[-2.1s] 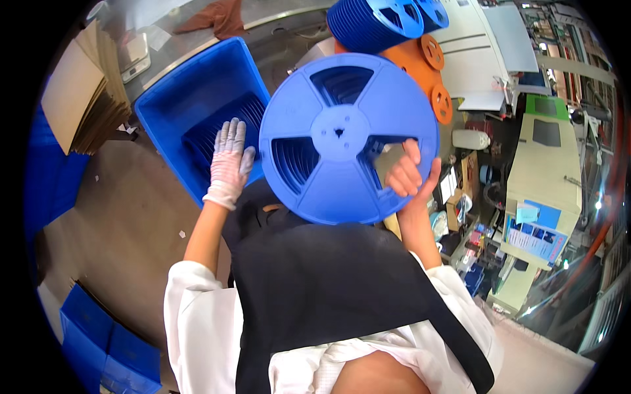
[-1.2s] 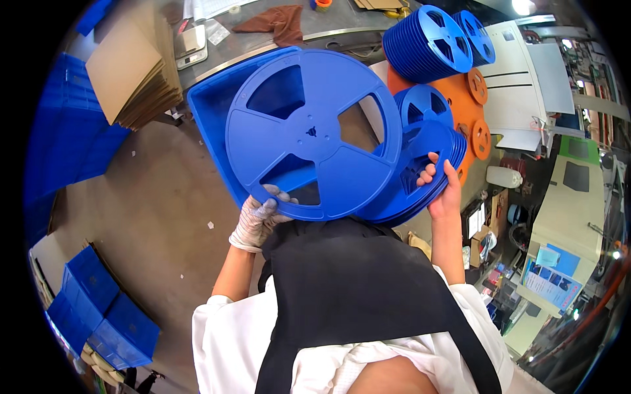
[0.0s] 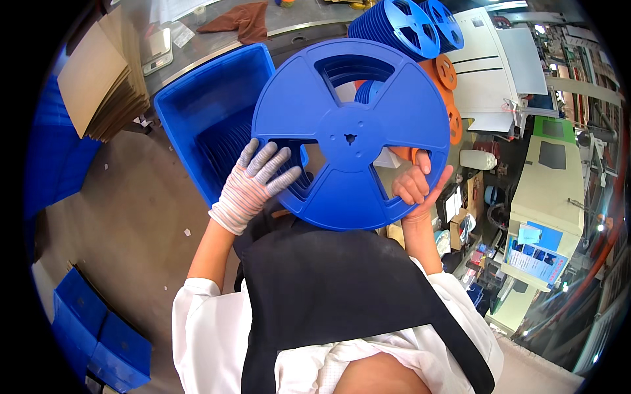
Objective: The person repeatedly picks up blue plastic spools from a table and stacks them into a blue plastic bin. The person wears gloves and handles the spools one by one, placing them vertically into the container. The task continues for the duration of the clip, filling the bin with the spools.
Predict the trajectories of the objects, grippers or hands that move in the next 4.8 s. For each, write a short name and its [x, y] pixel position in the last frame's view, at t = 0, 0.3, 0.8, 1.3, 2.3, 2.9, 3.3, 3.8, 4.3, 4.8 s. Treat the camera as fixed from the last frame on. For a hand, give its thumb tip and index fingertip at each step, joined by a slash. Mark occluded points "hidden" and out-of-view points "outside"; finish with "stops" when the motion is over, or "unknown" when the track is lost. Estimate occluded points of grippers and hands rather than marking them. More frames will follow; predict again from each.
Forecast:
stack of blue plastic spools: [350, 138] [346, 149] [355, 157] [362, 154] [365, 159] [363, 138] [347, 154] [353, 150] [384, 135] [363, 149]
blue plastic spool: [350, 137] [345, 147] [351, 154] [346, 143] [194, 170] hidden hidden hidden hidden hidden
blue plastic spool: hidden hidden hidden hidden hidden [364, 135] [345, 154] [351, 145] [283, 123] [260, 134]
left hand: [274, 185]/[297, 169] [246, 168]/[248, 137] [281, 153]/[275, 126] [280, 188]/[289, 175] [208, 201]/[203, 192] [269, 189]/[282, 160] [287, 157]/[276, 120] [286, 201]/[291, 163] [257, 189]/[258, 175] [228, 193]/[229, 180]
right hand: [455, 168]/[429, 170] [451, 175]/[423, 181] [452, 177]/[421, 185] [433, 123]/[404, 125] [405, 151]/[388, 149] [457, 166]/[436, 162] [450, 169]/[428, 175] [451, 155]/[428, 155] [411, 124]/[387, 124] [395, 137]/[378, 142]

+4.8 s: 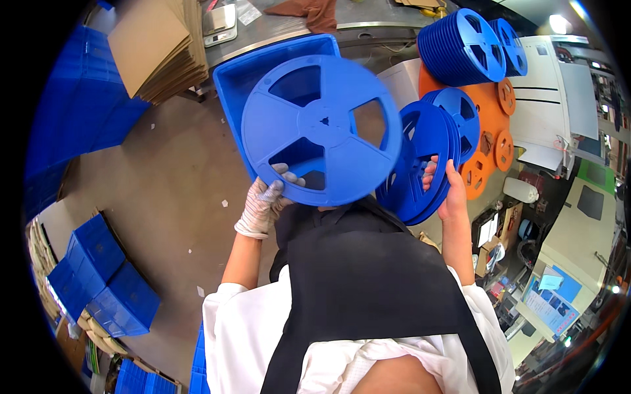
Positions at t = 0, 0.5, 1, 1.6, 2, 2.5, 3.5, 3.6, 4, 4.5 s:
stack of blue plastic spools: [419, 163] [417, 166] [419, 168] [396, 156] [395, 165] [417, 141] [454, 140] [454, 136] [441, 133] [362, 156]
blue plastic spool: [322, 128] [250, 143] [256, 142] hidden hidden hidden hidden hidden hidden hidden
blue plastic spool: hidden hidden hidden [394, 155] [393, 165] [413, 138] [276, 138] [263, 140] [265, 144] [356, 165]
left hand: [281, 180]/[283, 167] [267, 175]/[262, 170] [268, 162]/[240, 147] [369, 154]/[363, 110] [384, 171]/[385, 136] [365, 145]/[350, 120] [253, 150]/[296, 136] [239, 164]/[282, 138] [251, 172]/[281, 142] [340, 176]/[386, 159]
right hand: [453, 159]/[435, 158] [446, 165]/[432, 164] [454, 172]/[434, 165] [483, 192]/[463, 182] [484, 199]/[455, 191] [501, 192]/[466, 163] [516, 198]/[502, 174] [518, 201]/[504, 176] [516, 200]/[499, 176] [435, 176]/[459, 166]

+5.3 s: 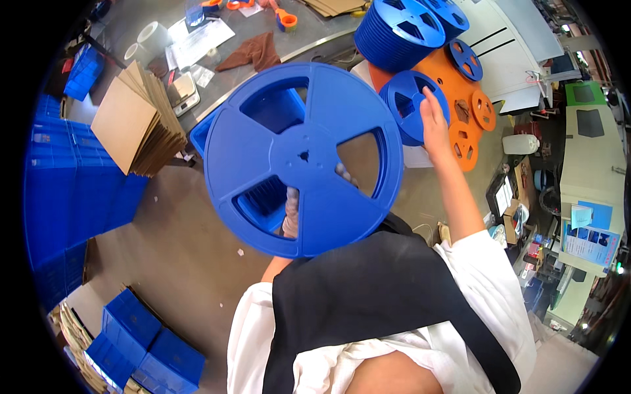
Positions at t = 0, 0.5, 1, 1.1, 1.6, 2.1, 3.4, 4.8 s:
stack of blue plastic spools: [304, 158] [312, 122] [266, 144] [262, 148] [235, 156] [255, 219] hidden hidden
blue plastic spool: [301, 164] [275, 161] [263, 153] [262, 153] [237, 160] [254, 223] hidden hidden
stack of blue plastic spools: [414, 106] [414, 106] [414, 106] [414, 106] [414, 106] [414, 106] [414, 106] [388, 106]
left hand: [287, 188]/[330, 161] [277, 164]/[297, 153] [266, 161]/[297, 141] [253, 166]/[286, 144] [238, 176]/[256, 157] [262, 220]/[272, 217] [287, 190]/[290, 194] [257, 176]/[257, 170]
right hand: [418, 104]/[420, 91] [405, 94]/[396, 96] [284, 268]/[240, 229] [288, 267]/[241, 234] [371, 100]/[362, 99] [315, 149]/[322, 143] [357, 158]/[352, 148] [465, 104]/[447, 113]

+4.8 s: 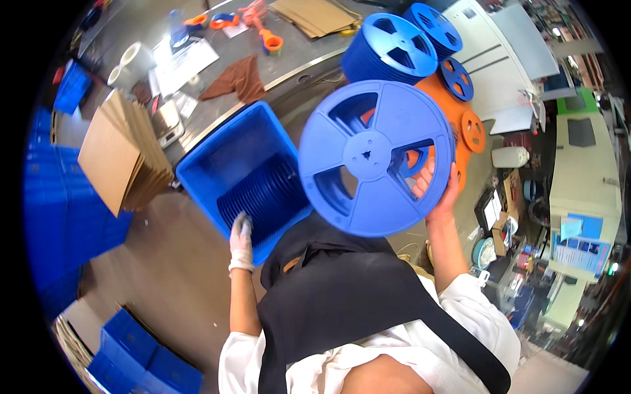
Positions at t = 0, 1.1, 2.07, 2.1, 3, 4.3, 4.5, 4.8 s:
stack of blue plastic spools: [375, 158] [335, 187] [389, 187] [390, 186] [395, 145] [384, 167] stops
bunch of blue plastic spools: hidden hidden [255, 225] [252, 228] [215, 237] [331, 176] [328, 179] [333, 182]
left hand: [245, 222]/[245, 213] [261, 214]/[237, 198] [250, 247]/[288, 224] [242, 253]/[282, 230] [213, 266]/[229, 228] [349, 206]/[304, 170] [344, 206]/[300, 173] [346, 209]/[299, 176]
right hand: [455, 161]/[435, 172] [437, 181]/[412, 199] [441, 182]/[414, 185] [446, 180]/[420, 183] [497, 181]/[477, 184] [438, 216]/[394, 219] [452, 206]/[407, 214] [454, 204]/[411, 211]

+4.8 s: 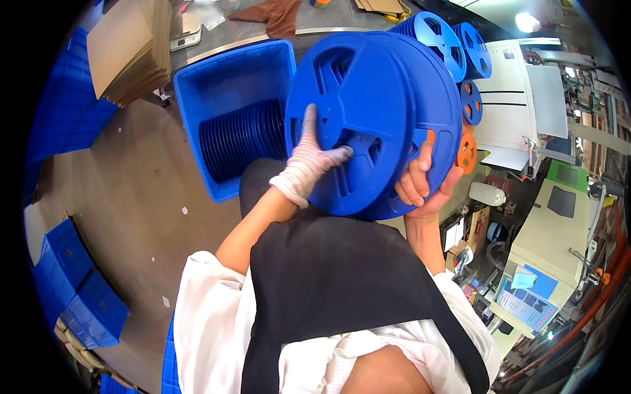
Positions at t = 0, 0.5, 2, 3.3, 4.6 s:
stack of blue plastic spools: [409, 120] [390, 108] [404, 119] [405, 130] [408, 98]
bunch of blue plastic spools: [345, 122] [198, 127] [181, 154] [225, 121] [210, 138]
left hand: [349, 153]/[310, 106] [209, 135]/[235, 119] [198, 157]/[224, 141] [203, 159]/[265, 124] [201, 162]/[232, 125]
right hand: [470, 173]/[427, 167] [494, 164]/[467, 156] [504, 190]/[486, 186] [465, 154]/[441, 134] [488, 153]/[472, 124]

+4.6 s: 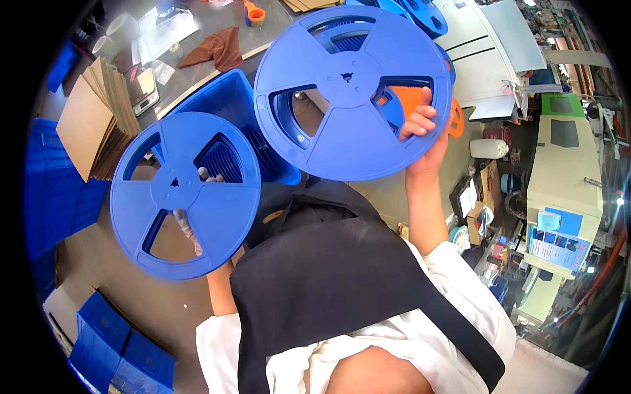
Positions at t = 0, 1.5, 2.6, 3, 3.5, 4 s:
stack of blue plastic spools: [351, 89] [360, 74] [355, 90] [240, 120] [251, 153] [210, 161]
bunch of blue plastic spools: [182, 192] [201, 158] [183, 194] [209, 171] [253, 158] [211, 165]
left hand: [182, 215]/[198, 174] [192, 191]/[226, 158] [180, 210]/[198, 186] [232, 175]/[248, 155] [230, 189]/[243, 170] [219, 201]/[226, 182]
right hand: [454, 115]/[426, 90] [457, 107]/[431, 86] [452, 123]/[426, 101] [238, 217]/[232, 144] [222, 272]/[203, 223] [380, 108]/[374, 90]

